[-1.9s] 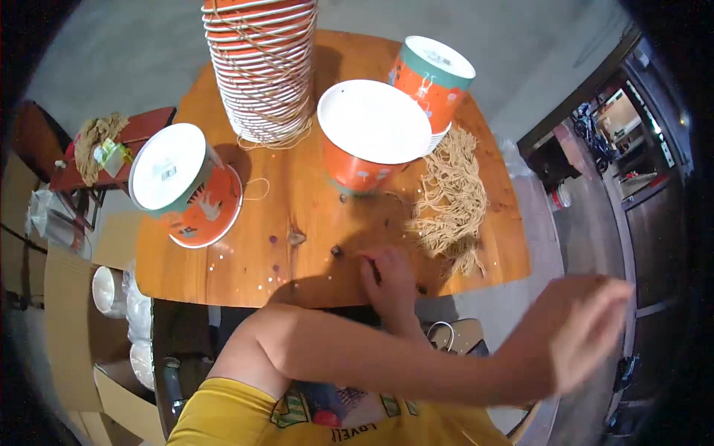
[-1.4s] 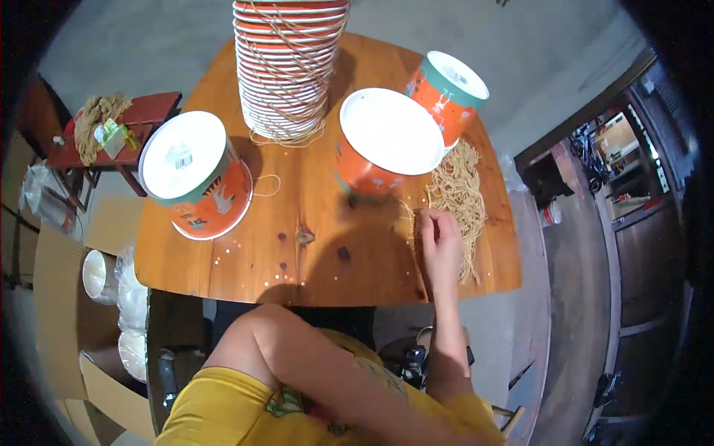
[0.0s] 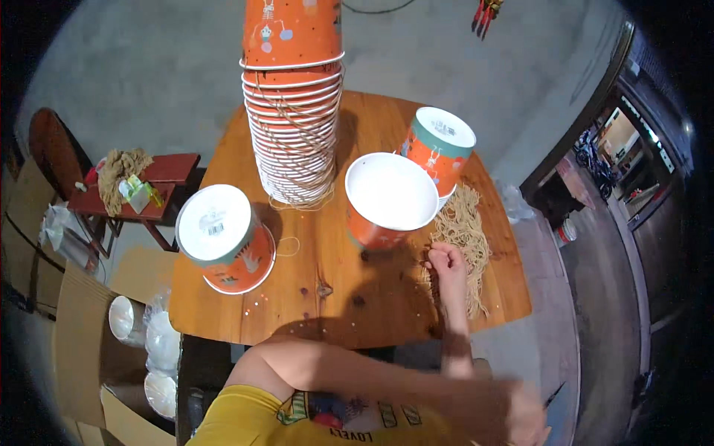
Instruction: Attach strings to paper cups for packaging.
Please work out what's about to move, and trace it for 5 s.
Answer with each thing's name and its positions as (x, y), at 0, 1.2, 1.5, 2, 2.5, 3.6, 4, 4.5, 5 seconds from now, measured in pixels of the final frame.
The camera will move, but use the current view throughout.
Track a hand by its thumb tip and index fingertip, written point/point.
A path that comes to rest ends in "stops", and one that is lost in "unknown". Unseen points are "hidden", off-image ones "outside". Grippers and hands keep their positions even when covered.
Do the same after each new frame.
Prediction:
orange paper cup with white inside: (389, 201) (389, 201) (389, 201) (389, 201) (389, 201) (398, 192) (391, 216) (376, 223) (373, 224)
piece of tan twine: (427, 265) (381, 275) (381, 265) (379, 281) (383, 280) (412, 249) (419, 235) (403, 231) (400, 232)
left hand: (530, 410)/(545, 401) (362, 288)/(364, 279) (370, 275)/(374, 251) (364, 286)/(361, 282) (373, 287)/(373, 284) (412, 247)/(415, 236) (391, 219)/(396, 207) (351, 227)/(366, 206) (366, 239)/(380, 221)
right hand: (438, 248)/(437, 246) (390, 279)/(390, 274) (391, 272)/(387, 269) (389, 280)/(388, 276) (387, 279)/(387, 273) (419, 256)/(415, 255) (417, 245)/(418, 242) (398, 234)/(405, 232) (388, 247)/(397, 240)

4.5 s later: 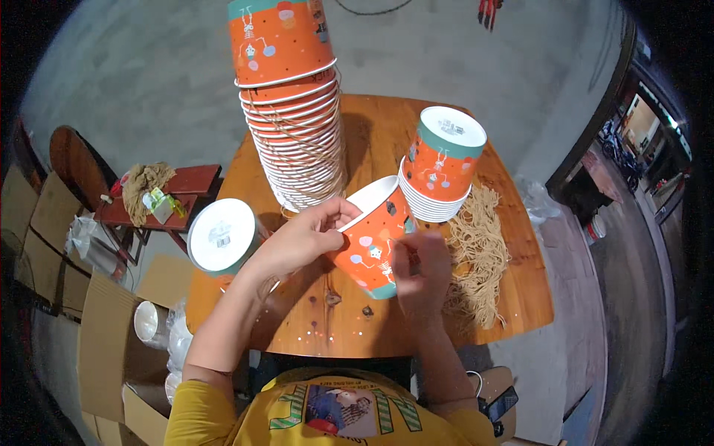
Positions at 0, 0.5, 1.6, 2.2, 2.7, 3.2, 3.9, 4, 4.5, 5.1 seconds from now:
orange paper cup with white inside: (374, 236) (367, 238) (366, 239) (344, 223) (362, 238) stops
piece of tan twine: (402, 243) (400, 244) (385, 265) (382, 255) (384, 240) (385, 235) (402, 253) (408, 251) (412, 253) (390, 265)
left hand: (346, 242)/(362, 220) (360, 253)/(376, 234) (367, 265)/(387, 237) (380, 251)/(384, 252) (378, 224)/(369, 224) (384, 252)/(391, 231) (397, 263)/(397, 264) (399, 264)/(399, 266) (400, 255)/(401, 265) (396, 255)/(401, 252)
right hand: (397, 246)/(403, 244) (389, 260)/(396, 253) (398, 257)/(399, 256) (392, 261)/(394, 259) (396, 250)/(401, 243) (392, 243)/(392, 241) (403, 244)/(405, 247) (403, 234)/(406, 236) (420, 255)/(425, 250) (403, 271)/(407, 266)

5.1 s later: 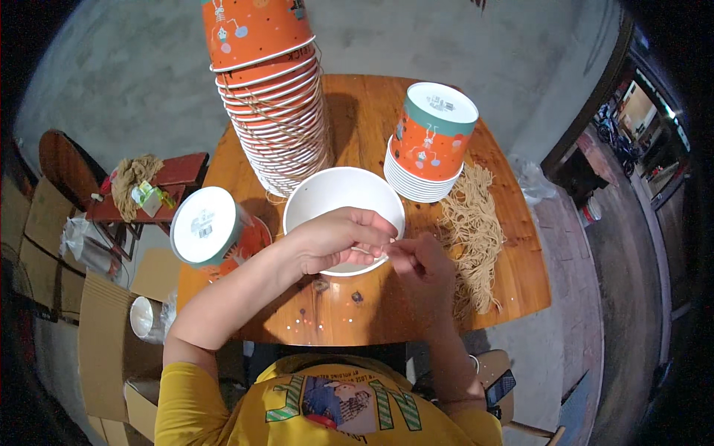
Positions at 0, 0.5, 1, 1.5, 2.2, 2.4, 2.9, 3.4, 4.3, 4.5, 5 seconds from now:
orange paper cup with white inside: (344, 222) (344, 222) (344, 222) (344, 222) (344, 222) (344, 222) (344, 222) (344, 222) (344, 222) (350, 221) (360, 214)
piece of tan twine: (377, 249) (392, 237) (384, 242) (386, 243) (389, 243) (394, 239) (393, 245) (393, 246) (396, 249) (396, 253) (406, 264)
left hand: (384, 238)/(389, 235) (384, 242)/(389, 229) (382, 239)/(390, 227) (380, 242)/(383, 238) (384, 246)/(386, 234) (387, 247)/(393, 224) (392, 246)/(395, 219) (383, 243)/(382, 239) (385, 237)/(377, 236) (385, 239)/(377, 234) (350, 278)/(353, 263)
right hand: (391, 255)/(396, 249) (399, 243)/(405, 235) (393, 246)/(403, 244) (395, 246)/(406, 246) (393, 253)/(402, 249) (400, 249)/(407, 245) (397, 258)/(405, 243) (403, 254)/(410, 244) (399, 258)/(409, 251) (404, 265)/(410, 256) (428, 272)/(430, 270)

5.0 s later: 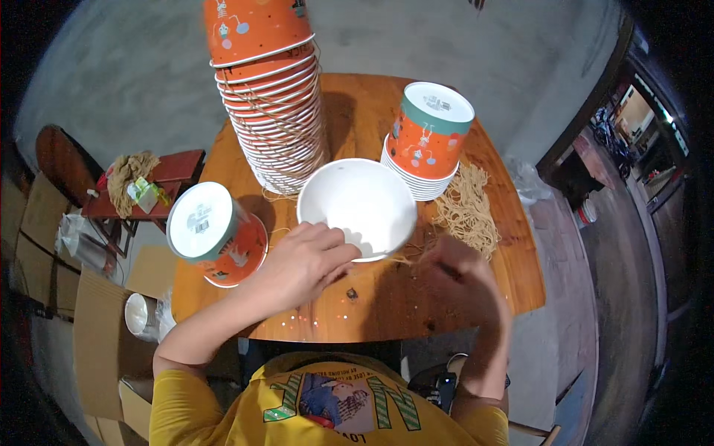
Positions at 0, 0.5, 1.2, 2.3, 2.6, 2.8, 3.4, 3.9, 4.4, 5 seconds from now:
piece of tan twine: (402, 261) (365, 245) (371, 221) (385, 186) (418, 200) (412, 205) (405, 219) (390, 214) stops
left hand: (346, 274)/(349, 259) (356, 248)/(351, 244) (362, 276)/(360, 260) (380, 236)/(387, 210) (406, 262)/(401, 268) (390, 256)/(382, 256) (396, 242)/(389, 231) (360, 258)/(362, 237) (371, 250)/(373, 225) (370, 243)/(376, 221)
right hand: (423, 269)/(426, 267) (374, 222)/(374, 220) (381, 203)/(391, 208) (453, 172)/(435, 165) (456, 190)/(441, 178) (449, 208)/(440, 198) (417, 238)/(412, 238) (416, 235)/(418, 236) (397, 249)/(405, 246) (389, 242)/(398, 240)

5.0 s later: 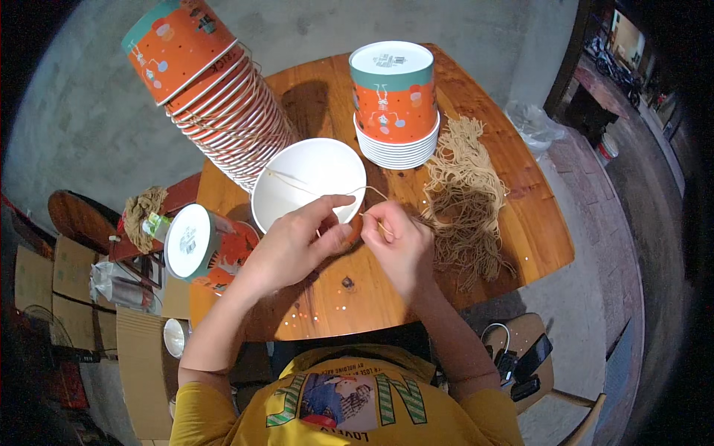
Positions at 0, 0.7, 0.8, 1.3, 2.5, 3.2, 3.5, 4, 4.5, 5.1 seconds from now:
orange paper cup with white inside: (310, 192) (309, 196) (309, 196) (317, 214) stops
piece of tan twine: (360, 188) (365, 197) (367, 199) (364, 204) (358, 199) (302, 199) (368, 213) (361, 214) (351, 212) (364, 219)
left hand: (343, 229)/(347, 203) (344, 200)/(342, 201) (349, 200)/(348, 199) (354, 216)/(358, 209) (364, 223)/(373, 225) (367, 217)/(369, 214) (359, 218)/(363, 210) (363, 232)/(363, 212) (351, 222)/(357, 206) (363, 229)/(358, 224)
right hand: (369, 222)/(377, 219) (362, 228)/(370, 225) (357, 230)/(364, 227) (356, 228)/(368, 229) (372, 205)/(376, 199) (369, 231)/(379, 230) (377, 230)/(378, 222) (380, 227)/(382, 215) (377, 228)/(384, 223) (377, 231)/(384, 225)

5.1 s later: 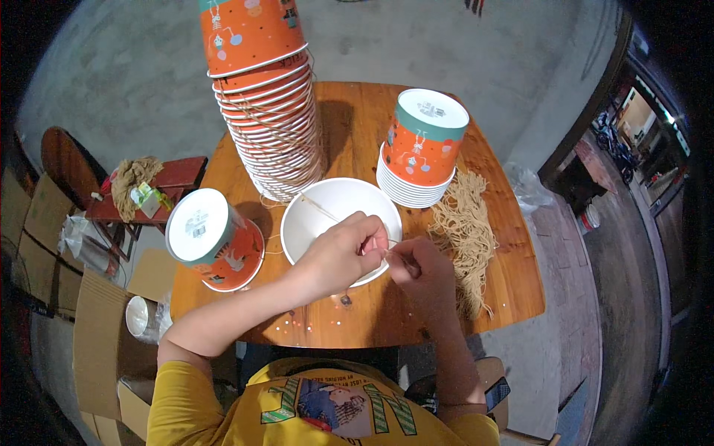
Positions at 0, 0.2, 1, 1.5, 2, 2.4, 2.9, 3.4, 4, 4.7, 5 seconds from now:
piece of tan twine: (382, 245) (385, 248) (385, 253) (382, 252) (384, 249) (386, 249) (341, 224) (341, 219) (364, 219) (336, 224) (341, 234)
left hand: (380, 254)/(376, 249) (380, 257)/(378, 252) (381, 258)/(378, 253) (380, 256)/(377, 248) (381, 256)/(382, 236) (382, 256)/(382, 235) (386, 261)/(392, 236) (380, 261)/(386, 240) (343, 280)/(354, 260) (319, 282)/(318, 276) (326, 281)/(316, 282)
right hand: (390, 258)/(397, 254) (391, 263)/(400, 257) (390, 270)/(397, 263) (388, 269)/(395, 263) (393, 261)/(400, 258) (398, 261)/(402, 252) (391, 266)/(399, 253) (401, 251)/(406, 242) (398, 258)/(401, 254) (337, 252)/(337, 246) (344, 241)/(344, 238)

